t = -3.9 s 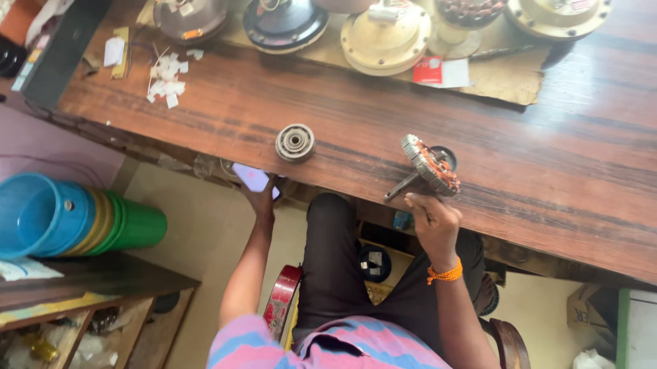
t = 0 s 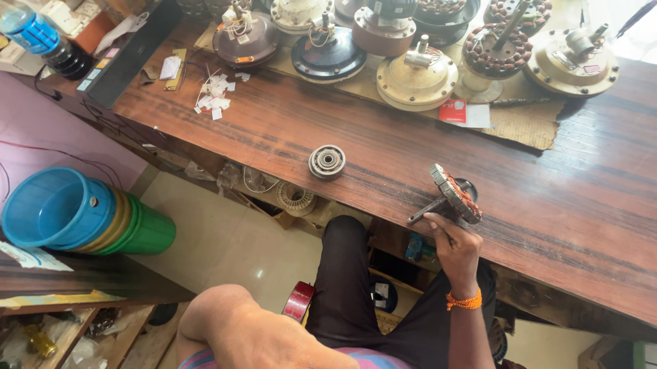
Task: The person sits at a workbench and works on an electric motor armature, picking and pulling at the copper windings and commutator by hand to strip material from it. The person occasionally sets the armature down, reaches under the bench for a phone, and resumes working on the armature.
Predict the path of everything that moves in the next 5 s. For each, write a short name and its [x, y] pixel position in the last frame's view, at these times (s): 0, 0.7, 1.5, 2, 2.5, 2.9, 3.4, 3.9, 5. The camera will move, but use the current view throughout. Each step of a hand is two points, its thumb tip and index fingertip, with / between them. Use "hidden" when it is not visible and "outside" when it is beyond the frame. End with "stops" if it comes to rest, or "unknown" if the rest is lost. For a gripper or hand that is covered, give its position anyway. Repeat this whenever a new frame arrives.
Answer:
smartphone: hidden hidden hidden hidden hidden [261, 325] [289, 201] hidden [288, 197]
right hand: [434, 222]/[430, 212] [433, 228]/[429, 218] [432, 229]/[429, 220] [432, 229]/[429, 221] [434, 229]/[431, 221] [444, 230]/[444, 228] [448, 226]/[450, 224] [454, 227]/[456, 224] [447, 228]/[447, 225]

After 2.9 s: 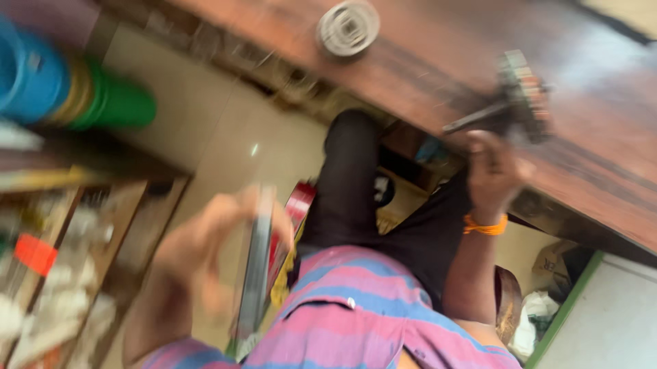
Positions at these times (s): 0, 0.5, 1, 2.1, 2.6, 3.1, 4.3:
smartphone: [256, 264] [287, 79] hidden [286, 75] stops
copper-wound motor armature with shaft: [526, 96] [526, 96] [526, 96] [526, 96] [526, 96] [526, 96] [529, 112]
left hand: [241, 300]/[256, 217] [296, 107]/[270, 63] unknown
right hand: [477, 139]/[477, 136] [484, 135]/[487, 131] [490, 135]/[492, 132] [481, 137]/[481, 132] [478, 142]/[475, 135] [470, 163]/[470, 158] [574, 108]/[571, 107]

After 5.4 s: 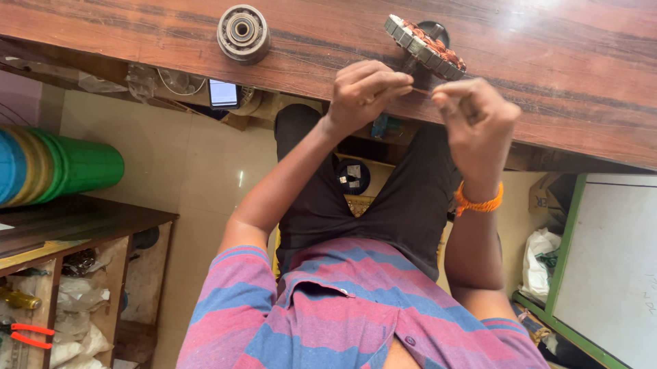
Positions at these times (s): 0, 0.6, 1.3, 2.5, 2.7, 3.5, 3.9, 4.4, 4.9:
copper-wound motor armature with shaft: [425, 47] [425, 47] [433, 59] [409, 38] [409, 38] [425, 30] [430, 26] stops
left hand: [410, 89]/[408, 81] [412, 74]/[411, 77] [427, 78]/[444, 38] [318, 22]/outside [327, 8]/outside [366, 56]/[386, 14] [362, 47]/[373, 10] [403, 127]/[364, 107] [383, 91]/[371, 72]
right hand: [437, 91]/[440, 90] [450, 28]/[456, 31] [467, 82]/[470, 84] [401, 98]/[400, 90] [407, 101]/[398, 91] [403, 98]/[399, 89] [404, 93]/[401, 84] [405, 94]/[401, 81] [420, 89]/[408, 78]

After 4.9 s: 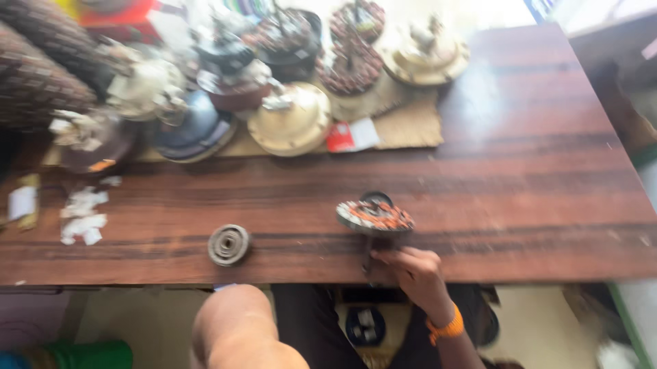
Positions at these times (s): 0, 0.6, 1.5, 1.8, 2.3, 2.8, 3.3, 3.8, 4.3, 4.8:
copper-wound motor armature with shaft: [376, 217] [376, 217] [376, 217] [376, 217] [376, 217] [376, 217] [376, 217] [376, 217] [376, 217] [390, 226]
left hand: [316, 356]/outside outside [223, 287]/[198, 266] [227, 287]/[203, 264] [216, 290]/[223, 259] [310, 311]/[318, 309] [392, 262]/[405, 244] [393, 247]/[394, 240] [395, 232]/[394, 234] [401, 237]/[398, 196]
right hand: [394, 257]/[379, 251] [415, 252]/[396, 245] [416, 257]/[398, 246] [405, 257]/[386, 252] [391, 255]/[389, 250] [442, 233]/[452, 251] [409, 267]/[412, 263] [400, 224]/[401, 222] [396, 191]/[400, 188] [427, 204]/[430, 202]

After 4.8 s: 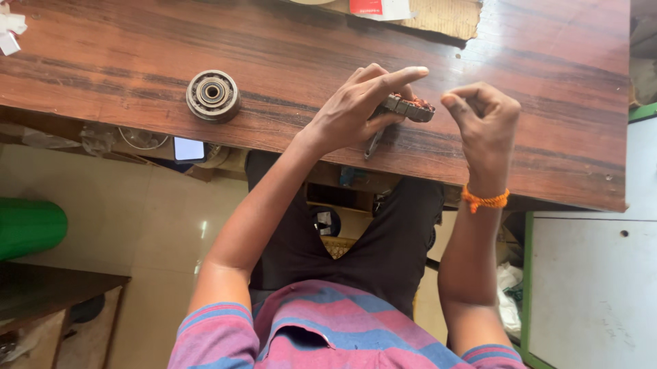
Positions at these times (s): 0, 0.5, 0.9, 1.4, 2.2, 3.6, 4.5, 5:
copper-wound motor armature with shaft: [402, 105] [400, 106] [389, 101] stops
left hand: [405, 123]/[424, 69] [402, 117]/[413, 89] [227, 179]/[229, 168] [180, 153]/[173, 129] [175, 162]/[180, 129] [388, 128]/[386, 128] [208, 181]/[195, 168] [212, 139]/[197, 135]
right hand: [441, 93]/[444, 92] [415, 132]/[413, 130] [415, 131]/[414, 129] [410, 135]/[416, 142] [409, 134]/[415, 139] [407, 91]/[407, 89] [441, 88]/[439, 97] [459, 94]/[454, 101]

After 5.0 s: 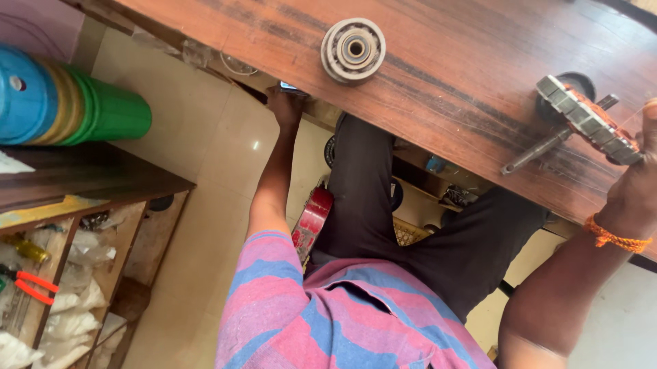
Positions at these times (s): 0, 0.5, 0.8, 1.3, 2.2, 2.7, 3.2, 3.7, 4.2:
copper-wound motor armature with shaft: [590, 120] [590, 120] [590, 120] [570, 126] hidden hidden hidden [580, 122] [619, 147]
left hand: [307, 81]/[293, 71] [306, 125]/[309, 124] [477, 179]/[541, 184] [542, 141]/[626, 105] [557, 123]/[591, 126] unknown
right hand: [651, 116]/[636, 123] [619, 104]/[620, 103] [615, 94]/[618, 93] [605, 143]/[609, 141] [587, 130]/[579, 139] [589, 127]/[576, 136] [597, 145]/[587, 164] [630, 119]/[628, 118] [637, 94]/[637, 91]

